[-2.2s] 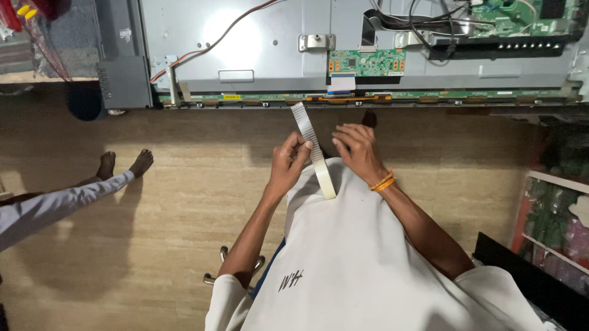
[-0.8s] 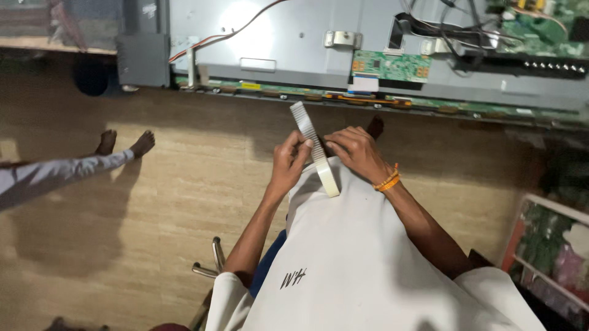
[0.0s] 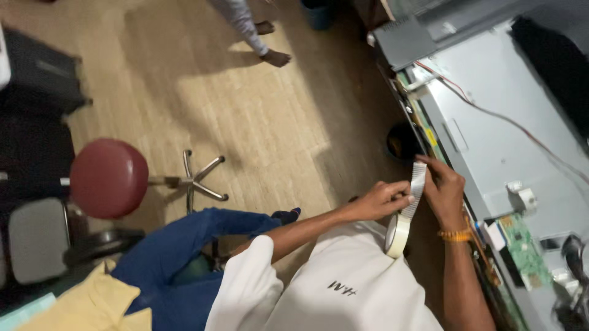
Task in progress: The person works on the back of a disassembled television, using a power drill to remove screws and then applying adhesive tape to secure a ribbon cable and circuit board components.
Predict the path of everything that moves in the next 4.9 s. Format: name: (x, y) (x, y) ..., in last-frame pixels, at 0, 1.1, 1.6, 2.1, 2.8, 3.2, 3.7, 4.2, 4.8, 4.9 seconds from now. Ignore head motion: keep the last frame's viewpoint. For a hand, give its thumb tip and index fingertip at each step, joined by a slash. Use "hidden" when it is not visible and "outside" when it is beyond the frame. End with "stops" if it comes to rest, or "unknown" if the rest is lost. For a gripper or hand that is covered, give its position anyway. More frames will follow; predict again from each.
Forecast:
roll of clear adhesive tape: (398, 236) (381, 229) (415, 250) (405, 254) (403, 262) (401, 258) (424, 222) (525, 142) (523, 151) (523, 151)
blue-handled thread snips: hidden (397, 73) (506, 301) (443, 287) (421, 268) (418, 261) (437, 233) (499, 132) (518, 143) (518, 143)
strip of clear tape: (416, 187) (390, 178) (456, 216) (446, 218) (449, 233) (443, 229) (420, 173) (394, 170) (454, 241) (450, 250)
left hand: (411, 200)/(406, 199) (385, 192)/(383, 195) (443, 224)/(434, 221) (433, 227)/(424, 224) (437, 239)/(427, 236) (434, 235)/(424, 231) (416, 172)/(416, 179) (392, 170)/(392, 177) (439, 236)/(437, 230) (445, 245)/(442, 239)
right hand: (420, 164)/(420, 156) (403, 95)/(409, 86) (507, 311)/(513, 298) (440, 282)/(446, 266) (415, 271)/(420, 261) (415, 261)/(411, 266) (420, 225)/(438, 217) (492, 134)/(510, 131) (459, 244)/(467, 233) (461, 257)/(470, 250)

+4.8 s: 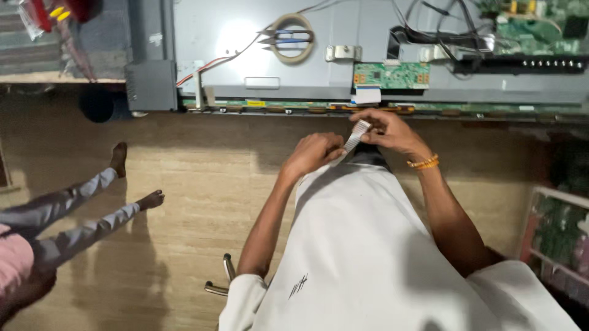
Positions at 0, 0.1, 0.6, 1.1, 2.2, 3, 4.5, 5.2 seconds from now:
strip of clear tape: (354, 139) (362, 145) (366, 124) (374, 105) (367, 98) (368, 98) (377, 99) (386, 96)
left hand: (344, 152)/(338, 149) (354, 151)/(349, 148) (343, 135)/(338, 126) (345, 104)/(342, 100) (345, 94)/(341, 94) (336, 96)/(333, 91) (351, 108)/(349, 86) (368, 95)/(365, 74)
right hand: (359, 136)/(353, 121) (374, 136)/(372, 123) (379, 124)/(388, 106) (393, 109)/(411, 92) (383, 96)/(395, 97) (397, 99)/(402, 98) (400, 100)/(409, 82) (410, 92)/(418, 74)

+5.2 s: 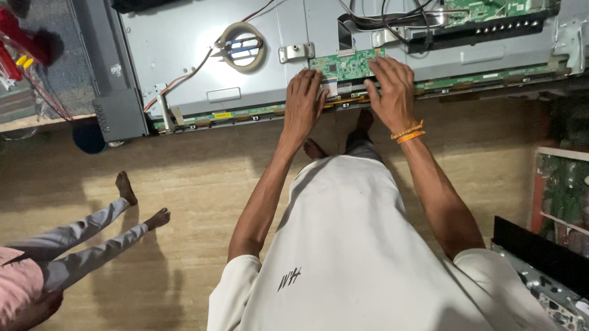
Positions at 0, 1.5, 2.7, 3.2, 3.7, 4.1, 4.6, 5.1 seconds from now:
roll of clear adhesive tape: (243, 47) (243, 47) (245, 63) (249, 48) (255, 29) (282, 14) (305, 23) (325, 24)
blue-handled thread snips: (237, 49) (237, 49) (232, 54) (262, 65) (294, 38) (318, 28) (333, 7) (362, 12)
left hand: (326, 90)/(319, 70) (338, 60)/(340, 29) (337, 61)/(331, 54) (238, 79)/(230, 74) (266, 50)/(235, 28) (288, 37)/(282, 29) (310, 45)/(306, 39) (316, 49)/(321, 38)
right hand: (367, 80)/(372, 61) (362, 52)/(347, 39) (243, 61)/(231, 46) (272, 71)/(261, 55) (280, 55)/(277, 43) (296, 41)/(299, 30) (315, 20)/(318, 22) (350, 3)/(349, 17)

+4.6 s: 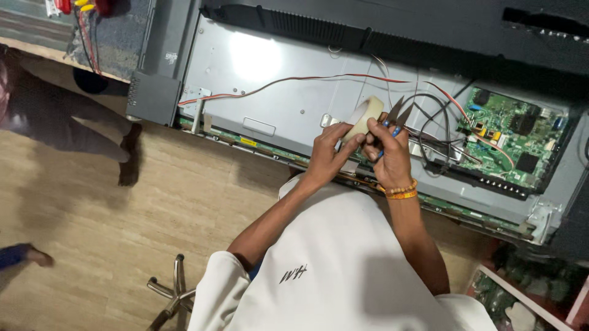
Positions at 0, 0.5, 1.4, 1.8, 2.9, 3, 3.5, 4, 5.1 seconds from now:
roll of clear adhesive tape: (364, 121) (379, 129) (385, 172) (366, 185) (372, 194) (371, 194) (363, 199) (359, 201) (356, 200)
blue-handled thread snips: (393, 124) (412, 136) (432, 173) (396, 194) (406, 186) (402, 184) (393, 187) (383, 190) (379, 188)
left hand: (360, 140)/(358, 131) (363, 145)/(370, 136) (363, 174)/(373, 173) (368, 188)/(363, 187) (363, 198)/(359, 185) (360, 196)/(346, 189) (355, 195)/(350, 186) (352, 198)/(346, 189) (345, 194)/(345, 184)
right hand: (374, 124)/(374, 125) (406, 123)/(399, 131) (417, 177)/(410, 164) (368, 199)/(378, 171) (391, 187)/(387, 177) (390, 185)/(386, 177) (379, 187)/(373, 183) (372, 190)/(365, 186) (370, 188)/(359, 186)

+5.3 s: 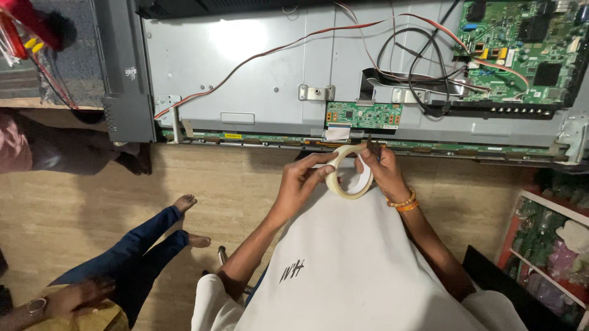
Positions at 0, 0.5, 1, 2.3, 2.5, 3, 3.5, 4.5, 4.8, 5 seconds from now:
roll of clear adhesive tape: (350, 172) (348, 174) (348, 171) (344, 153) (350, 163) (343, 170) (340, 177) (336, 190) (336, 188) (324, 171)
blue-handled thread snips: (374, 149) (366, 147) (364, 146) (380, 136) (392, 123) (404, 108) (388, 111) (366, 174) (360, 171) (344, 171)
strip of clear tape: hidden hidden hidden hidden (358, 127) (359, 126) (343, 124) (342, 142) (329, 134) (303, 132)
left hand: (330, 167)/(335, 154) (324, 168)/(324, 162) (323, 172)/(316, 162) (360, 169)/(352, 120) (358, 184)/(349, 130) (355, 176)/(348, 144) (341, 148)/(334, 146) (340, 162)/(329, 164) (329, 152)/(324, 155) (302, 133)/(304, 142)
right hand: (364, 151)/(354, 155) (355, 151)/(350, 161) (356, 150)/(353, 163) (357, 131)/(362, 129) (362, 123)/(367, 122) (370, 113)/(375, 111) (372, 116)/(378, 97) (353, 192)/(352, 176) (351, 185)/(351, 176) (328, 194)/(323, 175)

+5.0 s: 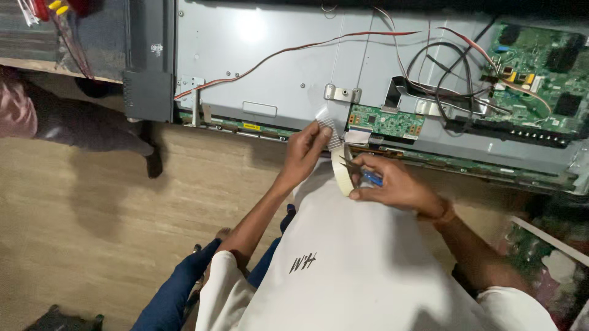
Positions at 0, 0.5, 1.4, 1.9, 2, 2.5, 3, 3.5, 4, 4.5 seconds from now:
roll of clear adhesive tape: (344, 171) (278, 76) (278, 85) stops
blue-handled thread snips: (364, 173) (269, 100) (284, 78) stops
strip of clear tape: (328, 129) (219, 118) (475, 104) (494, 101) (485, 95) (464, 62) (416, 68) (396, 88) (390, 83) (397, 79)
black flat ribbon cable: (416, 89) (416, 89) (421, 88) (418, 87) (417, 85) (409, 89) (401, 89) (411, 88) stops
left hand: (327, 130)/(327, 139) (219, 124)/(234, 126) (395, 103)/(382, 107) (394, 76)/(381, 89) (393, 77)/(383, 89) (389, 84)/(380, 81) (384, 93)/(392, 82) (374, 86)/(383, 86) (364, 87)/(379, 85) (370, 99)/(379, 86)
right hand: (348, 193)/(344, 174) (277, 110)/(276, 94) (453, 114)/(457, 112) (480, 110)/(485, 110) (477, 105)/(482, 104) (442, 82)/(452, 76) (400, 89)/(418, 65) (393, 94)/(424, 70) (380, 95)/(410, 82) (379, 96)/(413, 85)

